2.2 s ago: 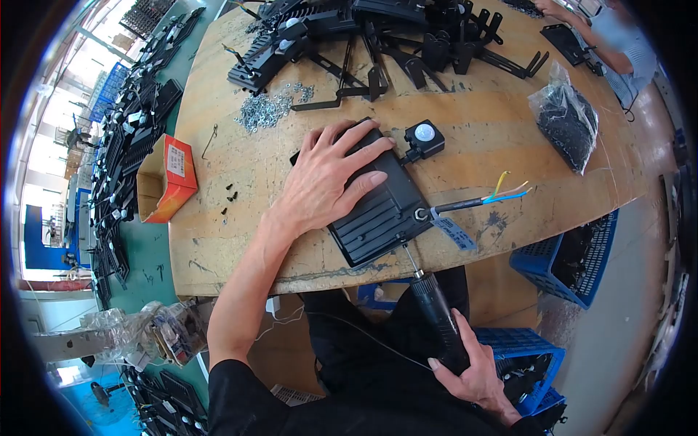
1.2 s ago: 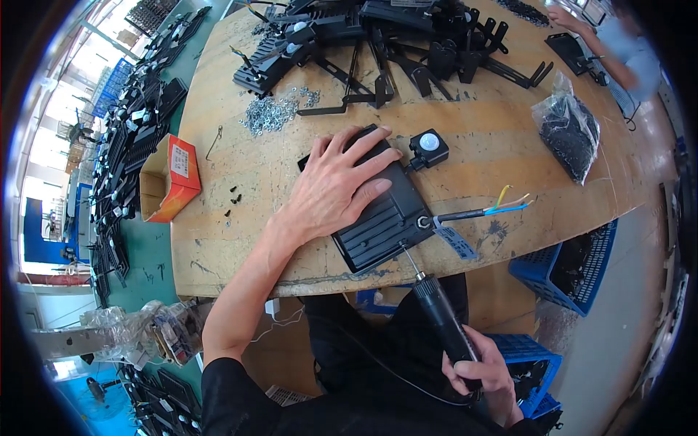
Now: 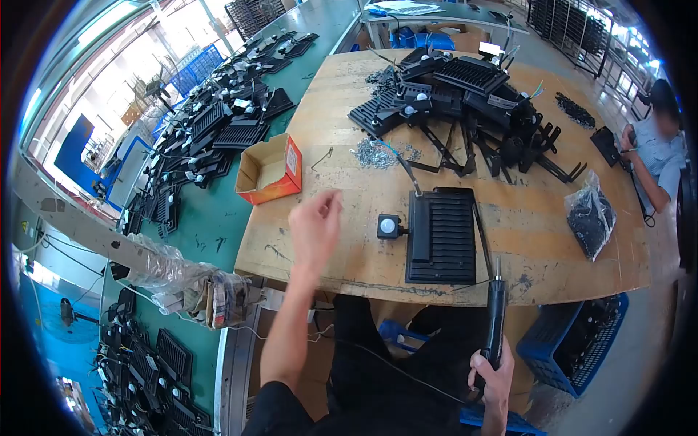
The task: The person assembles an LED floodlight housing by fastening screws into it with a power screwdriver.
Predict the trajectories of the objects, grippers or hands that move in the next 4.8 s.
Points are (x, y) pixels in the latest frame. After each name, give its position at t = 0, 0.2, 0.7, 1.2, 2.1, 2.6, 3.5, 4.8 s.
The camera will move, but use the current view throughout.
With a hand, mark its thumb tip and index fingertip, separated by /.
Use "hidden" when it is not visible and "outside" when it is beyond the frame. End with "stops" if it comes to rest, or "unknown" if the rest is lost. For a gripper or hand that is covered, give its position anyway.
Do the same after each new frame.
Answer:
black power screwdriver: (494, 325) (493, 323) (495, 328) (433, 365) (428, 366) (453, 349) (474, 358) (462, 351)
left hand: (341, 200)/(342, 198) (333, 187)/(333, 183) (333, 212)/(337, 206) (400, 297)/(408, 300) (400, 294)/(402, 306) (382, 261)/(381, 240) (362, 167)/(365, 164) (456, 256)/(467, 248)
right hand: (475, 358)/(487, 332) (472, 356)/(487, 329) (471, 362)/(488, 334) (426, 406)/(444, 359) (425, 407)/(441, 360) (434, 394)/(454, 349) (455, 393)/(476, 360) (448, 388)/(465, 353)

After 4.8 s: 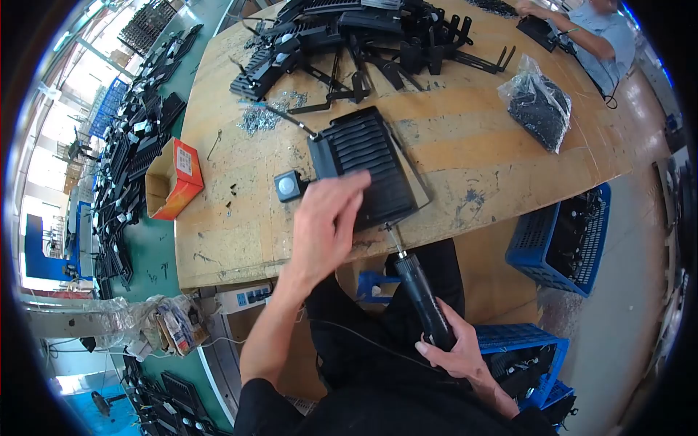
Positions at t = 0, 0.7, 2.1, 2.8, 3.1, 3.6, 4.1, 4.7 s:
black power screwdriver: (423, 301) (413, 303) (404, 309) (485, 314) (482, 280) (447, 280) (392, 269) (274, 216)
black floodlight with motion sensor: (362, 169) (362, 184) (360, 182) (346, 181) (351, 202) (165, 432) (157, 392) (155, 358)
left hand: (362, 197)/(371, 183) (381, 132)/(366, 115) (379, 134)/(367, 115) (417, 250)/(397, 191) (398, 258)/(396, 226) outside (147, 383)/(140, 376) (135, 284)/(122, 297)
right hand: (418, 349)/(429, 301) (410, 348)/(422, 294) (404, 353)/(398, 311) (476, 352)/(465, 318) (480, 301)/(466, 292) (446, 305)/(435, 299) (384, 282)/(392, 292) (261, 250)/(289, 212)

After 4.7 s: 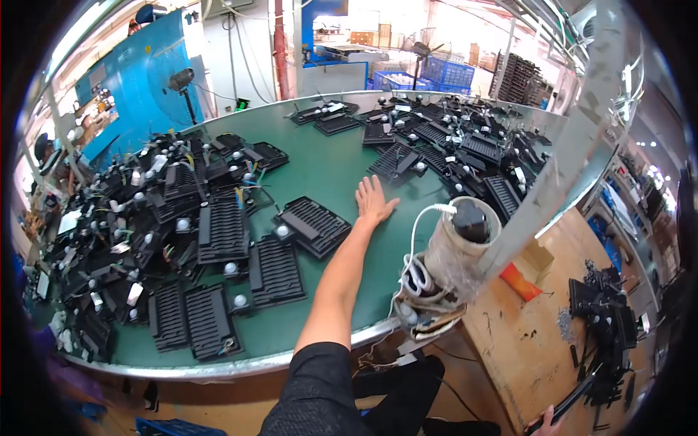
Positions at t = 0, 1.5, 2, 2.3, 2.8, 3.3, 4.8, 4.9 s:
black power screwdriver: (569, 401) (574, 415) (576, 417) (568, 435) outside outside stops
black floodlight with motion sensor: (395, 162) hidden (332, 157) (315, 293) (567, 421) (557, 414) stops
black ribbed floodlight housing: hidden (632, 330) (632, 330) (632, 330) (632, 330) (632, 330) (629, 364) (626, 369)
left hand: (398, 200)/(372, 174) (366, 195)/(375, 205) (334, 146)/(343, 156) (199, 383)/(224, 292) (568, 431)/(566, 425) (584, 390)/(588, 386) (624, 372)/(626, 358) (623, 375)/(625, 364)
right hand: (556, 403)/(560, 400) (563, 416)/(565, 414) (566, 419)/(565, 419) (560, 435)/outside outside outside stops

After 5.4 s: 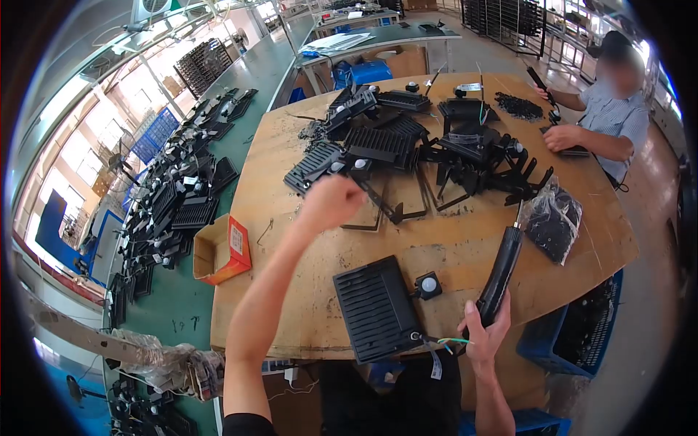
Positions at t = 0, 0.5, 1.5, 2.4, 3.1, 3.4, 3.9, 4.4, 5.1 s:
black power screwdriver: (497, 278) (497, 280) (500, 318) (468, 357) (459, 389) (401, 414) (412, 430) outside (431, 399)
black U-shaped mounting bracket: (365, 227) (353, 252) (327, 303) (359, 307) stops
left hand: (371, 195)/(358, 204) (377, 186)/(372, 178) (342, 339)/(327, 322) (314, 289)/(304, 268) (272, 281)/(273, 275) (348, 358)/(354, 354) (348, 371)/(355, 381) (343, 371)/(345, 376) (312, 275)/(315, 267)
right hand: (472, 302)/(489, 282) (473, 305)/(491, 281) (479, 341)/(488, 330) (451, 383)/(468, 355) (442, 422)/(458, 388) outside/(416, 407) outside/(426, 419) outside/(429, 426) outside/(437, 393)

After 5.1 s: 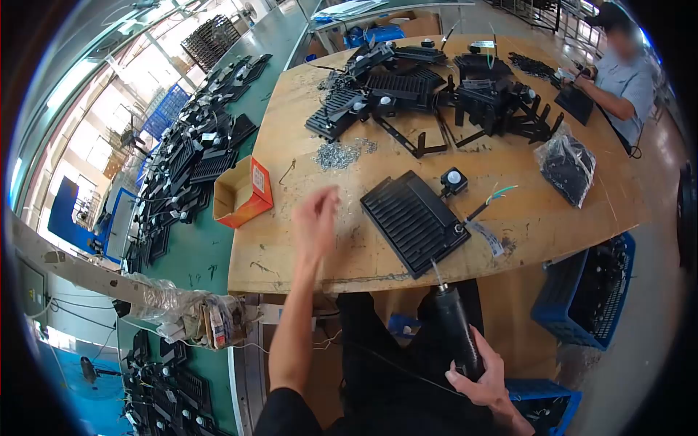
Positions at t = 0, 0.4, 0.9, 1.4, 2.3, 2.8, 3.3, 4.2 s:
black U-shaped mounting bracket: (384, 238) (384, 238) (384, 238) (384, 238) (375, 238) (368, 220) (368, 220) (379, 236)
left hand: (337, 199)/(340, 193) (339, 171)/(344, 165) (339, 165)/(338, 164) (334, 169)/(332, 166) (386, 188)/(385, 184) (405, 261)/(409, 255) (404, 264)/(410, 260) (374, 175)/(376, 169)
right hand: (447, 377)/(464, 327) (448, 364)/(463, 318) (454, 367)/(470, 321) (462, 365)/(474, 326) (458, 367)/(463, 324) (449, 371)/(457, 324) (449, 373)/(455, 326) (461, 369)/(471, 328)

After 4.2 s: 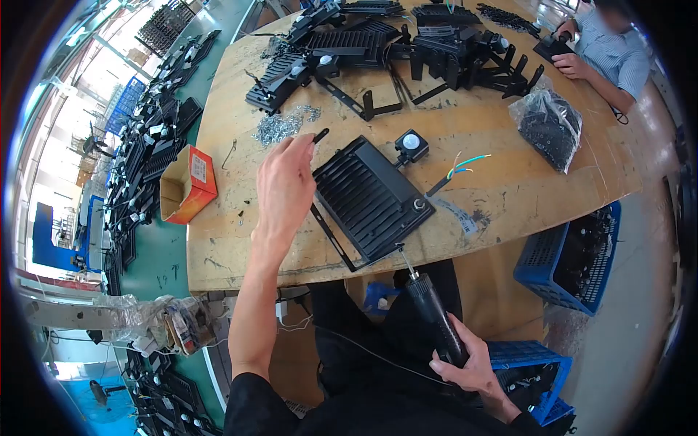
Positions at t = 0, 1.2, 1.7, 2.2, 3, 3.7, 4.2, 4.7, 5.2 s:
black power screwdriver: (436, 319) (461, 292) (461, 288) (478, 299) (445, 281) (413, 328) (378, 361) (410, 328) (415, 338)
black floodlight with motion sensor: (371, 198) (371, 197) (370, 197) (378, 228) (368, 205) stops
black U-shaped mounting bracket: (322, 221) (341, 226) (341, 226) (424, 201) (410, 196) stops
left hand: (308, 150)/(310, 143) (376, 176)/(385, 156) (379, 181)/(389, 156) (365, 216)/(344, 197) (238, 197)/(239, 195) (251, 241)/(250, 227) (308, 314)/(314, 312) (261, 162)/(264, 156) (272, 153)/(276, 149)
right hand: (432, 365)/(442, 315) (471, 328)/(462, 290) (486, 324)/(456, 298) (474, 344)/(477, 301) (433, 326)/(446, 286) (406, 372)/(424, 316) (392, 406)/(394, 353) (404, 377)/(416, 323) (408, 382)/(423, 337)

